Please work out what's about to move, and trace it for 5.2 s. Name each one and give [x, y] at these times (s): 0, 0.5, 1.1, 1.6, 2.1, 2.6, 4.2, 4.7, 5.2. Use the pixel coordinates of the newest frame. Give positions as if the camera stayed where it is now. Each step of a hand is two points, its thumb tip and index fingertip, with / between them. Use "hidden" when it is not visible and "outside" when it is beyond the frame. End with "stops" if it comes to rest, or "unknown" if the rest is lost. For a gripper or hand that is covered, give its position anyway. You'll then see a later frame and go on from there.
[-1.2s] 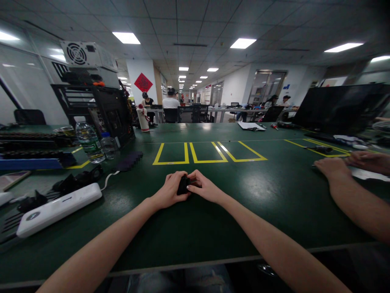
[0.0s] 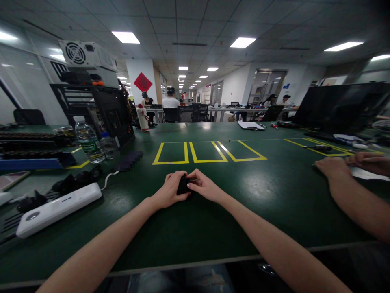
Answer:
small black plastic housing: [183, 185] [182, 185] [183, 184] [183, 185] [183, 185] [182, 180] [140, 196] [186, 184] [185, 185]
left hand: [188, 194]/[190, 175] [188, 194]/[190, 175] [188, 194]/[191, 176] [188, 194]/[190, 175] [188, 194]/[190, 175] [189, 185]/[187, 172] [148, 203]/[148, 185] [192, 194]/[193, 175] [190, 195]/[193, 177]
right hand: [189, 186]/[188, 179] [190, 186]/[188, 180] [189, 186]/[188, 180] [189, 188]/[188, 180] [189, 191]/[189, 182] [191, 192]/[191, 178] [144, 202]/[145, 189] [191, 188]/[190, 179] [191, 189]/[190, 181]

